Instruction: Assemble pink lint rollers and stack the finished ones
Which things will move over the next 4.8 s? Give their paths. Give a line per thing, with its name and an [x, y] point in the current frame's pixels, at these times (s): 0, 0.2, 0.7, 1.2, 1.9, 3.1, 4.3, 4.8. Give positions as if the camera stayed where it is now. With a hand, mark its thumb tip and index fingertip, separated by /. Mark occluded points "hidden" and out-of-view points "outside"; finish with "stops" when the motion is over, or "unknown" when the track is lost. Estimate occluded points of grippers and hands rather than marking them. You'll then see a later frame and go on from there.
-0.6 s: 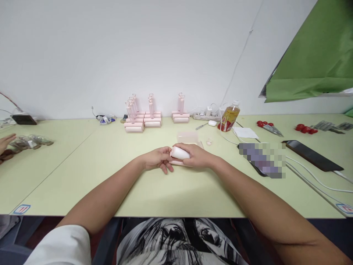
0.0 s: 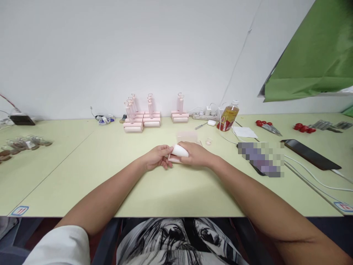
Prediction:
white lint roll: [180, 151] [180, 152] [181, 152] [182, 148] [189, 148] [183, 149] stops
pink lint roller frame: [176, 160] [176, 160] [178, 158] [179, 153] [185, 151] [177, 152] stops
left hand: [175, 147]/[174, 153] [175, 147]/[174, 153] [179, 151]/[174, 156] [176, 146]/[176, 151] [175, 146]/[176, 148] [175, 147]/[177, 146] [177, 151]/[173, 149] [176, 149]/[174, 146]
right hand: [179, 158]/[177, 153] [181, 159]/[175, 152] [174, 153]/[183, 157] [177, 149]/[182, 154] [185, 136]/[183, 145] [176, 154]/[179, 149] stops

